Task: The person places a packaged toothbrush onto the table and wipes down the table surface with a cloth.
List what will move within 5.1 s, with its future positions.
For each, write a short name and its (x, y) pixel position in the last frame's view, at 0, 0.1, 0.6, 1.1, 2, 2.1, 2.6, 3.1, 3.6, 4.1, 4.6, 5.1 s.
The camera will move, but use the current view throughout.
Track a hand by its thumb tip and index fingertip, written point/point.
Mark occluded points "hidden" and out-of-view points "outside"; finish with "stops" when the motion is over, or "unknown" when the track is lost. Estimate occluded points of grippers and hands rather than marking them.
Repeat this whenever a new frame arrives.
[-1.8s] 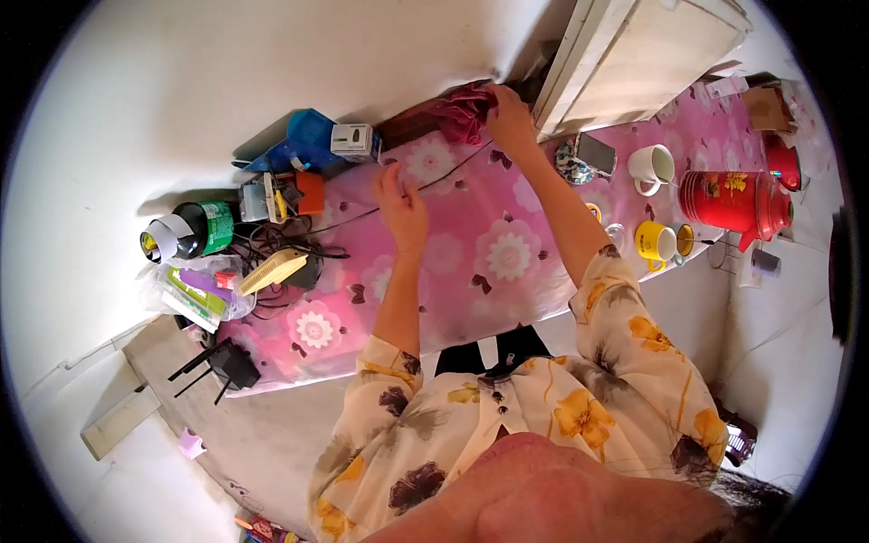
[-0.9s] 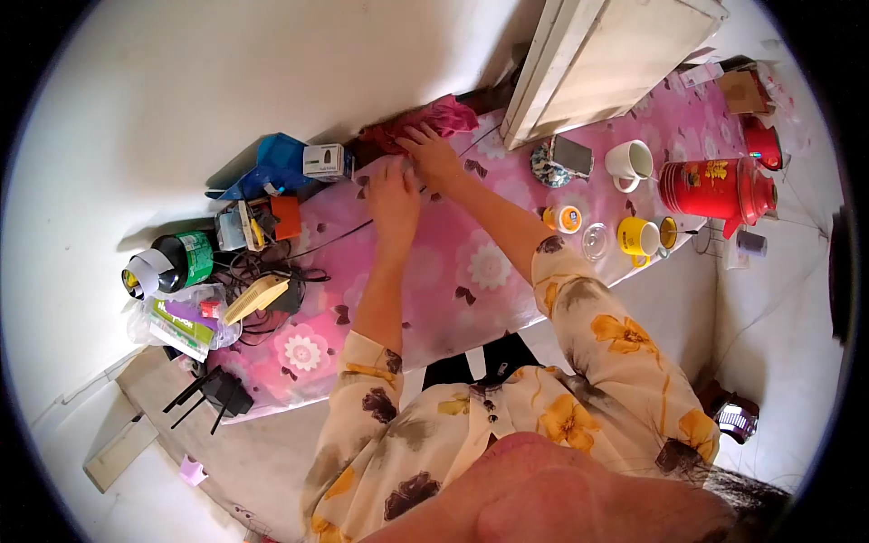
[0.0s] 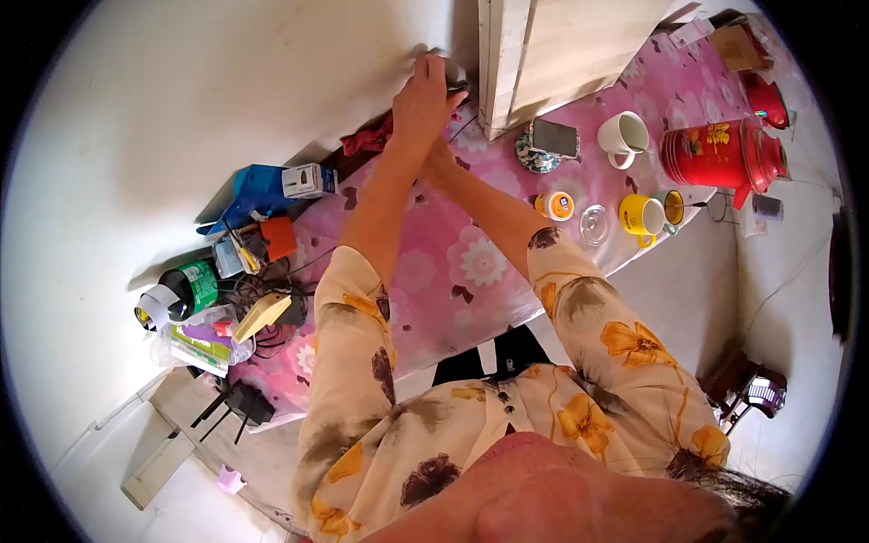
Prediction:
red cloth: (369, 138) (370, 138) (413, 116) (419, 109) (426, 103) (424, 105) (434, 107) (392, 132) (389, 133) (356, 156) (370, 141) (368, 153)
bottle with grey lid and black loop: (447, 76) (449, 75) (319, 198) (316, 219) (285, 233) stops
left hand: (462, 90)/(440, 61) (467, 87)/(444, 59) (338, 194)/(300, 172) (326, 224)/(288, 204) (292, 235)/(254, 222) (298, 242)/(259, 226) (363, 279)/(349, 261) (397, 254)/(387, 229) (404, 220)/(383, 198) (397, 220)/(384, 199) (398, 256)/(390, 235) (392, 270)/(386, 249)
right hand: (387, 144)/(392, 119) (389, 146)/(392, 122) (424, 135)/(412, 113) (442, 96)/(451, 82) (451, 97)/(462, 87) (445, 106)/(453, 94) (406, 134)/(407, 115) (377, 139)/(367, 127) (402, 145)/(387, 130) (378, 149)/(366, 134) (376, 146)/(364, 133) (379, 161)/(366, 151)

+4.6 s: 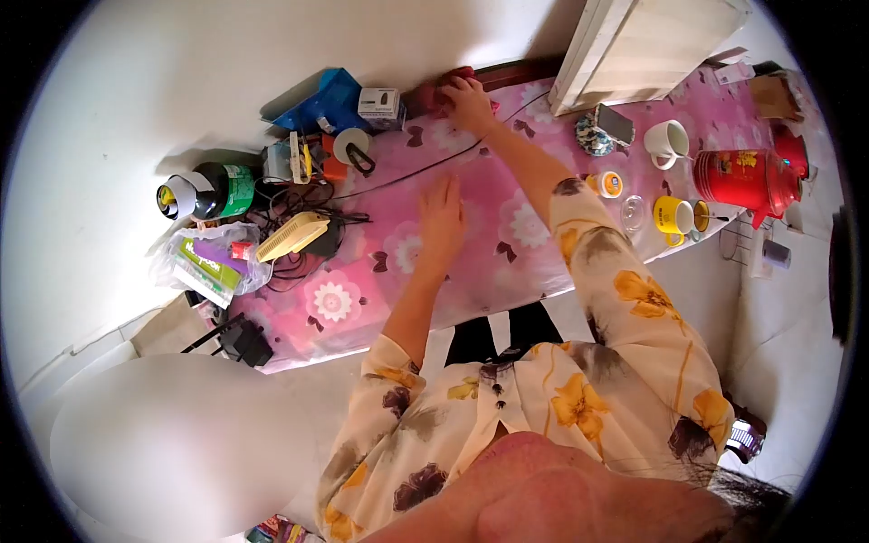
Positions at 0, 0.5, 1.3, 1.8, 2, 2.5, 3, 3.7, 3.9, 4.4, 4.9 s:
red cloth: (445, 91) (442, 100) (341, 156) (380, 115) (383, 134) (467, 119) (448, 92) (428, 121) (485, 77) (483, 84) (534, 109)
bottle with grey lid and black loop: (353, 149) (353, 149) (369, 150) (380, 151) (386, 157) (354, 151) stops
thin black cable: (437, 163) (437, 163) (437, 163) (437, 163) (437, 163) (437, 163) (437, 163) (437, 163) (437, 163) (437, 163) (437, 125)
left hand: (457, 198)/(454, 175) (445, 213)/(444, 191) (389, 143)/(357, 129) (397, 156)/(365, 136) (402, 156)/(372, 135) (383, 147)/(342, 135) (383, 178)/(348, 171) (443, 189)/(436, 161) (443, 190)/(438, 161) (443, 193)/(439, 165) (427, 140)/(424, 126)
right hand: (450, 96)/(441, 82) (450, 111)/(440, 98) (331, 152)/(328, 133) (391, 87)/(401, 87) (382, 107)/(381, 101) (484, 87)/(478, 89) (458, 103)/(446, 86) (450, 132)/(434, 120) (501, 85)/(493, 68) (501, 95)/(492, 83) (547, 134)/(545, 111)

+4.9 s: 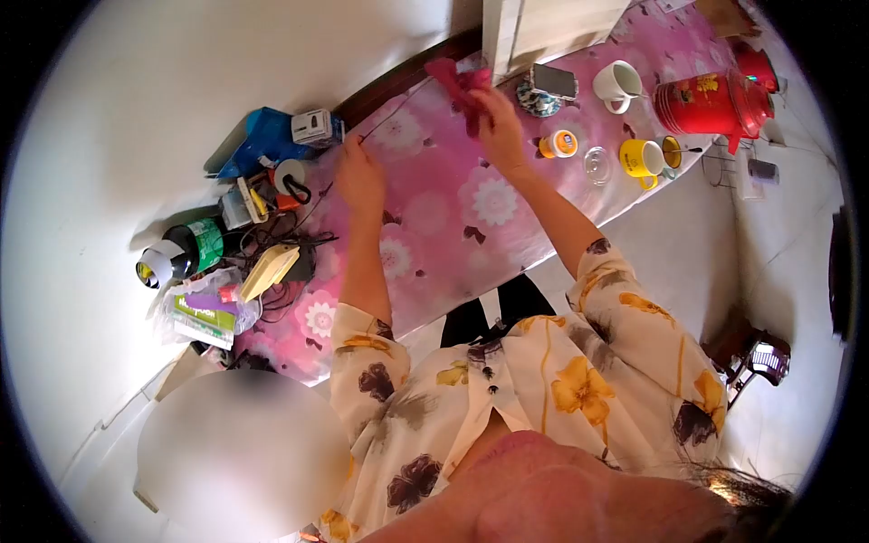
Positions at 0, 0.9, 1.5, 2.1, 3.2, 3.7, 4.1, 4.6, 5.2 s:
red cloth: (462, 88) (496, 129) (427, 194) (384, 141) (329, 210) (383, 247) (518, 263) (522, 210) (545, 190)
left hand: (364, 149)/(358, 137) (432, 170)/(436, 149) (383, 253)/(378, 230) (369, 260)/(355, 236) (352, 291)/(338, 272) (358, 297)/(346, 278) (390, 273)/(385, 251) (522, 239)/(525, 210) (532, 183)/(528, 158)
right hand: (483, 110)/(473, 88) (501, 148)/(500, 124) (444, 209)/(425, 201) (386, 159)/(374, 140) (331, 223)/(318, 221) (388, 268)/(388, 262) (519, 252)/(517, 253) (527, 230)/(517, 222) (546, 209)/(544, 202)

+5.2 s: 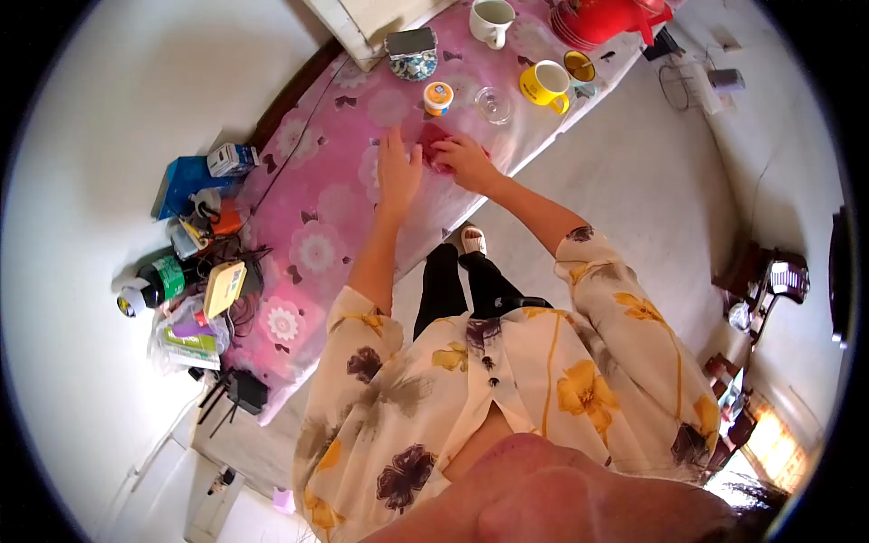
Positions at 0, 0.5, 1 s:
red cloth: (436, 145) (446, 155) (515, 186)
left hand: (415, 143)/(402, 121) (438, 149)/(440, 129) (473, 190)/(483, 172)
right hand: (444, 164)/(438, 157) (445, 173)/(439, 157) (520, 205)/(516, 202)

